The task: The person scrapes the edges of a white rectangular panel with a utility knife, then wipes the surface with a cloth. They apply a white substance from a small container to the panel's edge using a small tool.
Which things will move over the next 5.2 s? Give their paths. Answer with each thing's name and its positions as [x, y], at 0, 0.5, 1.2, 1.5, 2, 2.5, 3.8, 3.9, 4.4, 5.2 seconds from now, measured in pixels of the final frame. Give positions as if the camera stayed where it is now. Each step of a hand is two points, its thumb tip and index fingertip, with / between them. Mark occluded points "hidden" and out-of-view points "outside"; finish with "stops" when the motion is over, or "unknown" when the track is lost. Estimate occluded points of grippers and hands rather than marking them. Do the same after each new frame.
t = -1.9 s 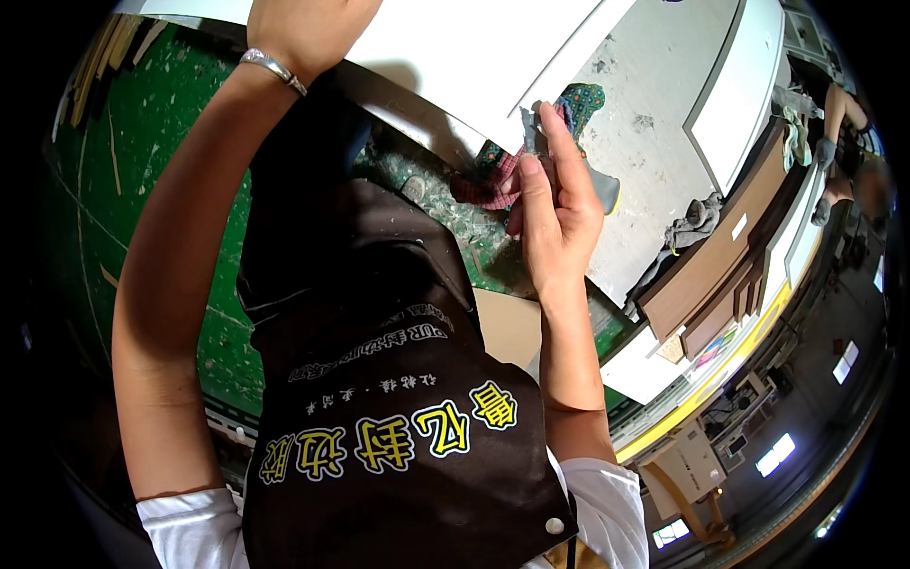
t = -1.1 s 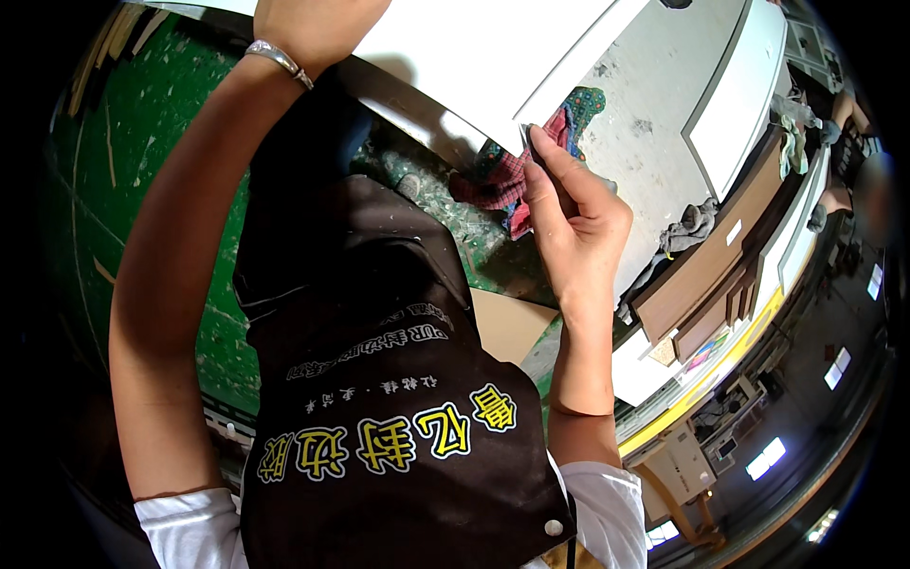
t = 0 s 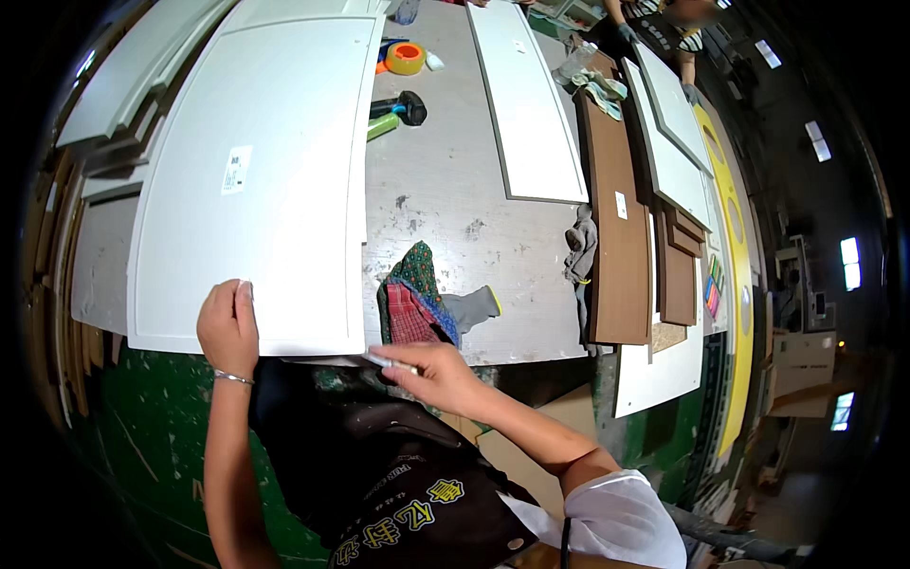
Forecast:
small metal utility blade: [387, 363] [394, 331] [370, 335] [372, 334] [366, 337] [371, 329] [411, 318] [412, 320] [382, 316] [392, 338]
small white filler stick: [249, 290] [225, 285] hidden hidden hidden hidden hidden hidden hidden hidden
left hand: [241, 285]/[240, 286] [217, 282]/[214, 281] stops
right hand: [389, 374]/[374, 349] [402, 346]/[393, 308] [380, 354]/[365, 316] [380, 354]/[368, 316] [376, 355]/[362, 318] [374, 350]/[364, 314] [376, 331]/[378, 309] [379, 333]/[378, 312] [350, 329]/[367, 294] [364, 359]/[374, 319]

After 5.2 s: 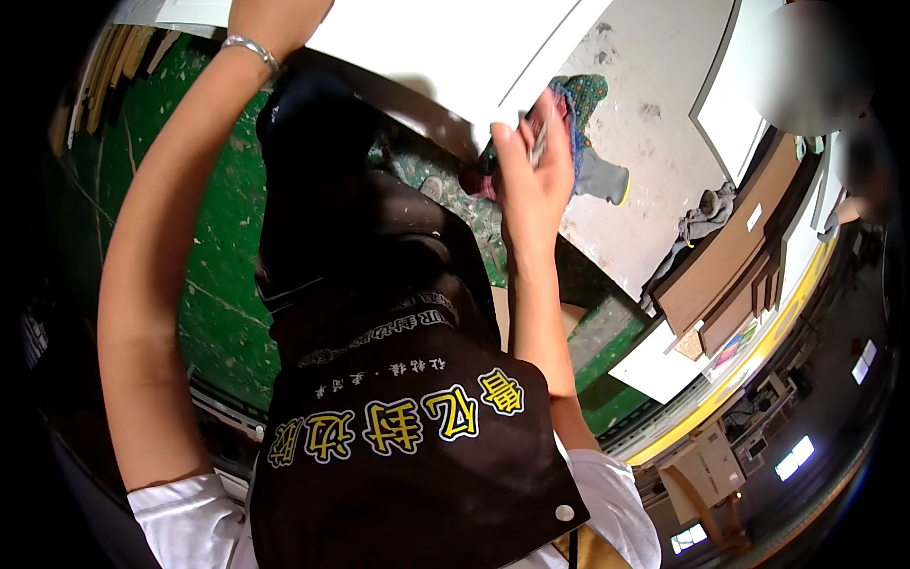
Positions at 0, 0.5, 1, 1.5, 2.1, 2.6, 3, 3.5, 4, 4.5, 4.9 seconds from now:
small metal utility blade: [540, 141] [592, 167] [608, 181] [558, 147] [511, 120] [631, 175] [525, 102] [617, 149] [611, 173] [719, 202] [536, 206]
red plaid and green patterned cloth: [557, 125] [536, 142] [542, 148] [535, 141] [502, 154] [540, 149] [584, 159] [540, 152] [538, 147] [627, 172] [567, 147]
right hand: [492, 140]/[528, 106] [567, 153]/[569, 150] [589, 166]/[591, 170] [523, 141]/[541, 125] [516, 153]/[512, 116] [626, 168]/[627, 153] [487, 96]/[556, 67] [591, 123]/[589, 120] [595, 168]/[603, 180] [697, 174]/[696, 159] [543, 205]/[533, 168]

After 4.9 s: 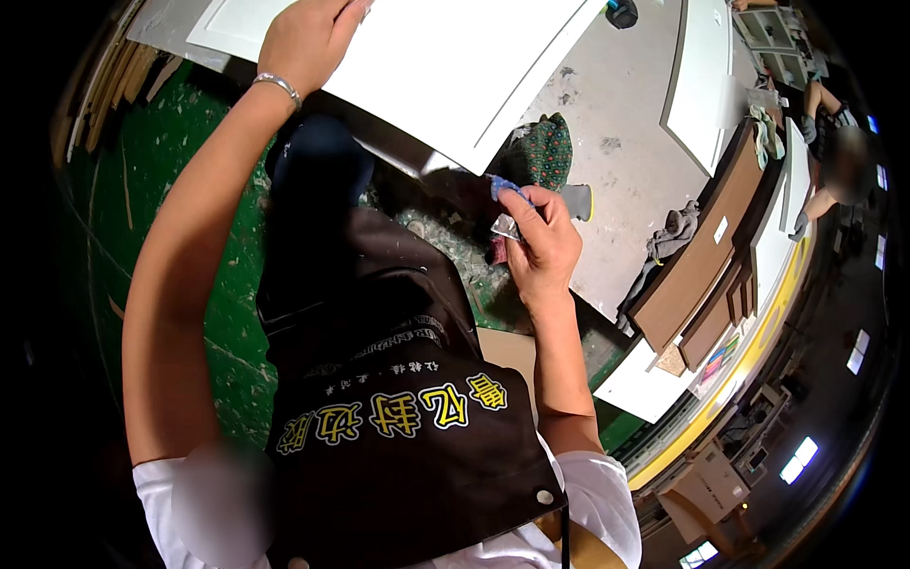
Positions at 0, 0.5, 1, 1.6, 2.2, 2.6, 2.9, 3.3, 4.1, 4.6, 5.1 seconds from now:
small metal utility blade: [506, 228] [480, 209] [469, 199] [472, 244] [485, 207] [485, 177] [538, 217] [487, 182] [571, 211] [519, 166] [509, 181]
red plaid and green patterned cloth: [529, 174] [520, 168] [514, 165] [511, 177] [505, 168] [493, 173] [512, 197] [503, 175] [508, 192] [491, 184] [500, 175]
right hand: [513, 227]/[502, 193] [511, 202]/[491, 168] [501, 197]/[486, 169] [494, 231]/[474, 206] [499, 202]/[485, 167] [493, 188]/[483, 161] [527, 223]/[514, 192] [492, 190]/[481, 156] [535, 196]/[540, 183] [478, 152]/[495, 151] [473, 159]/[492, 156]

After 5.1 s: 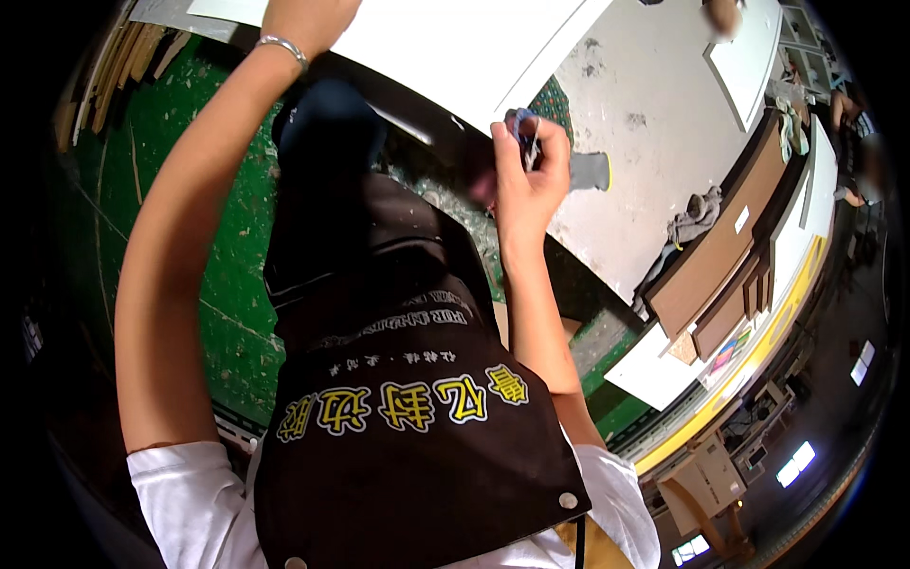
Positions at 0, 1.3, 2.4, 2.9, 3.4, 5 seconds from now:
small metal utility blade: [532, 149] [488, 179] [513, 171] [642, 166] [576, 163] [512, 135]
red plaid and green patterned cloth: [523, 142] [521, 145] [520, 152] [552, 160] [560, 128] [560, 128]
right hand: [495, 125]/[515, 123] [496, 187]/[487, 158] [519, 171]/[507, 138] [617, 147]/[624, 131] [551, 143]/[539, 140] [503, 151]/[512, 119]

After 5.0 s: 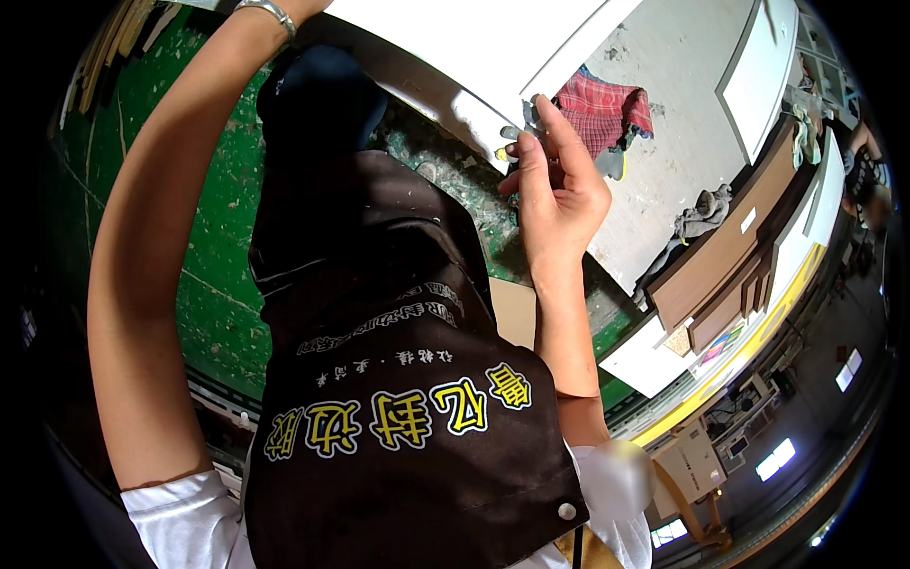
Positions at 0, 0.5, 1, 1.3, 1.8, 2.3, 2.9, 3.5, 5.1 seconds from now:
small metal utility blade: [535, 121] [581, 139] [577, 136] [579, 136] [575, 127] [575, 128] [572, 134] [568, 134] [575, 177]
right hand: [523, 139]/[535, 103] [551, 147]/[575, 126] [527, 129]/[551, 99] [527, 129]/[541, 99] [528, 123]/[528, 97] [528, 125]/[526, 98] [530, 130]/[530, 103] [518, 110]/[540, 98] [549, 145]/[550, 148]

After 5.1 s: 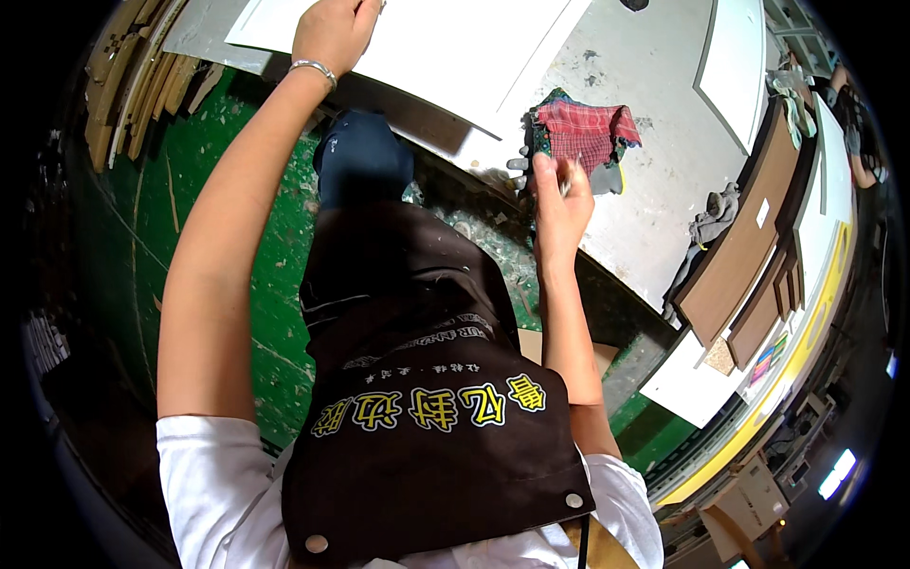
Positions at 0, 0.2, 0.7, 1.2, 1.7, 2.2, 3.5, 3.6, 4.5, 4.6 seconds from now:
small metal utility blade: [566, 182] [522, 120] [530, 110] hidden hidden hidden [571, 52] outside hidden hidden
red plaid and green patterned cloth: [580, 139] [580, 139] [580, 139] [580, 139] [580, 139] [580, 139] [607, 1] outside [639, 154] [643, 308]
white rectangular panel with label: [427, 31] [427, 31] [435, 1] outside outside outside outside outside stops
small white filler stick: [382, 6] [372, 3] hidden hidden hidden hidden outside outside outside outside
left hand: outside/[368, 1] outside/[363, 1] outside/[369, 4] outside/[378, 3] [267, 20]/[275, 30] [307, 87]/[323, 90] outside outside outside outside
right hand: [536, 158]/[541, 163] [492, 111]/[522, 94] [503, 98]/[535, 98] [507, 104]/[525, 101] [532, 119]/[508, 133] [642, 138]/[621, 149] [550, 51]/[572, 30] outside [636, 249]/[654, 229] [644, 369]/[656, 361]

